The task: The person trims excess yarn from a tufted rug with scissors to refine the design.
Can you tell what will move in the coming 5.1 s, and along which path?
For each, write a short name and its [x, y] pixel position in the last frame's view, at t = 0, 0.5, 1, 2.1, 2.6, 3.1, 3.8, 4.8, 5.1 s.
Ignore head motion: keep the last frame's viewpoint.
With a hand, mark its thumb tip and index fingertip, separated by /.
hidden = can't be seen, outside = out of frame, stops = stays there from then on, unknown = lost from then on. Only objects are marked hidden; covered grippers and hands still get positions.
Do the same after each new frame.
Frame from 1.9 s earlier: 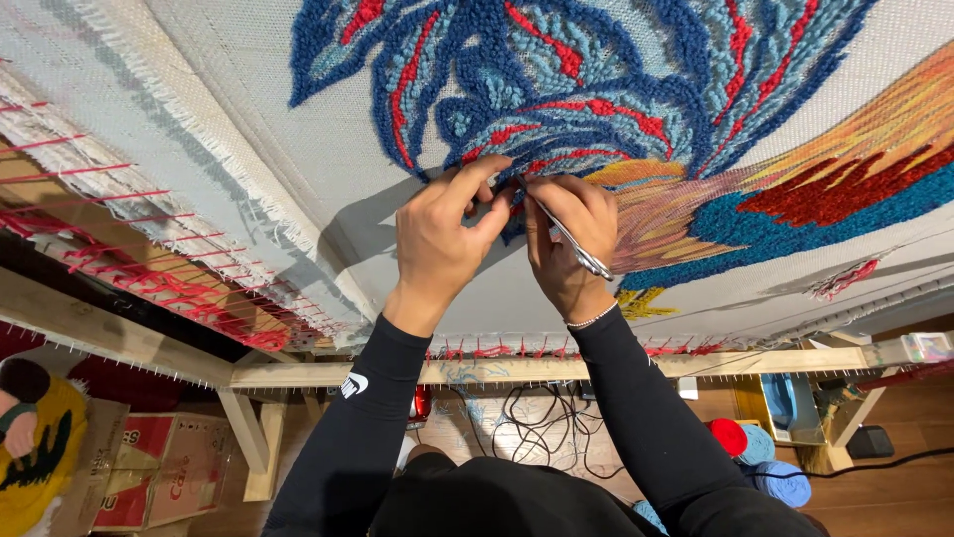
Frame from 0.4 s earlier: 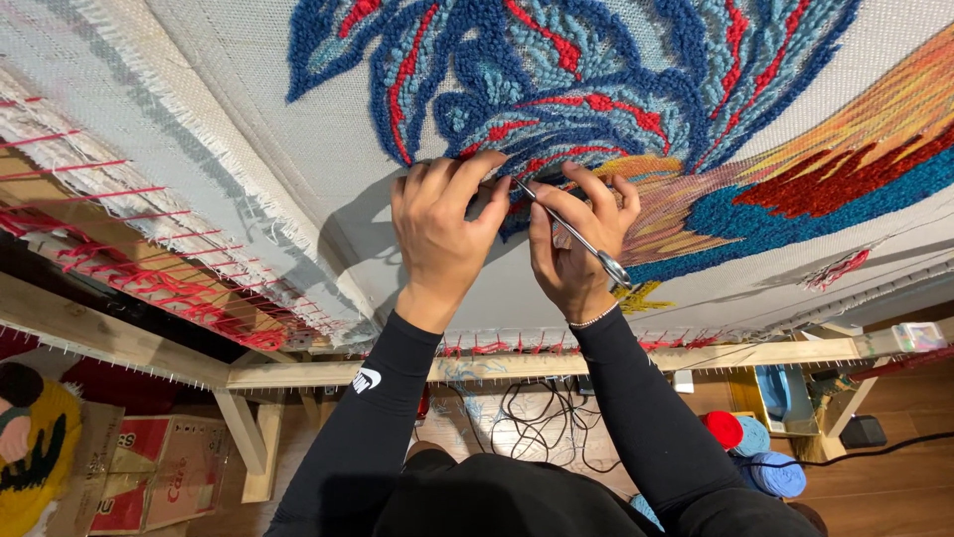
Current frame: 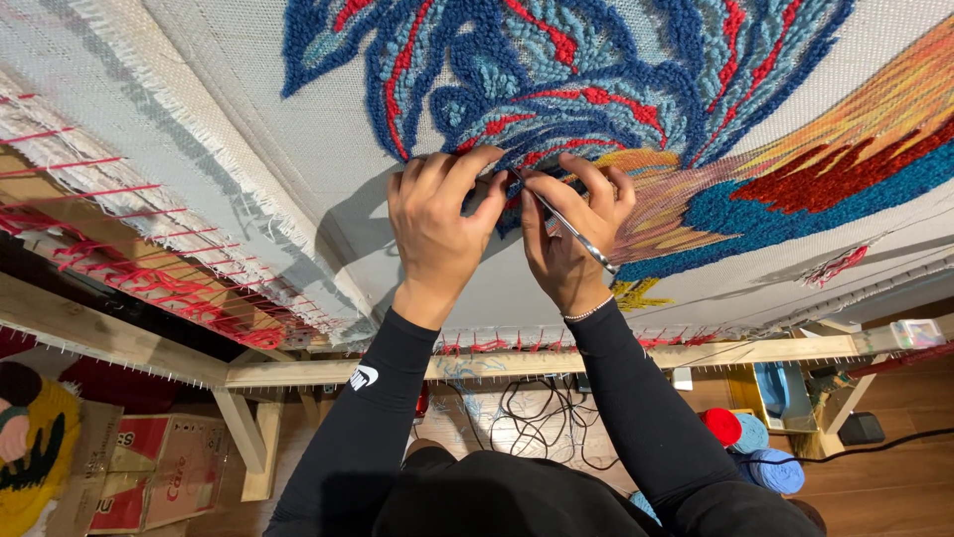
silver metal scissors: [572, 230] [572, 226] [576, 232] [581, 241] [592, 246] [583, 246] [571, 242] [568, 236] [569, 234]
left hand: [501, 176]/[495, 154] [503, 176]/[496, 157] [503, 174]/[497, 157] [499, 177]/[498, 157] [508, 180]/[498, 157] [507, 181]/[498, 152] [508, 193]/[513, 160] stops
right hand: [526, 191]/[530, 178] [531, 198]/[538, 183] [534, 203]/[536, 188] [541, 206]/[543, 196] [554, 211]/[560, 200] [545, 213]/[551, 200] [532, 199]/[536, 189] stops

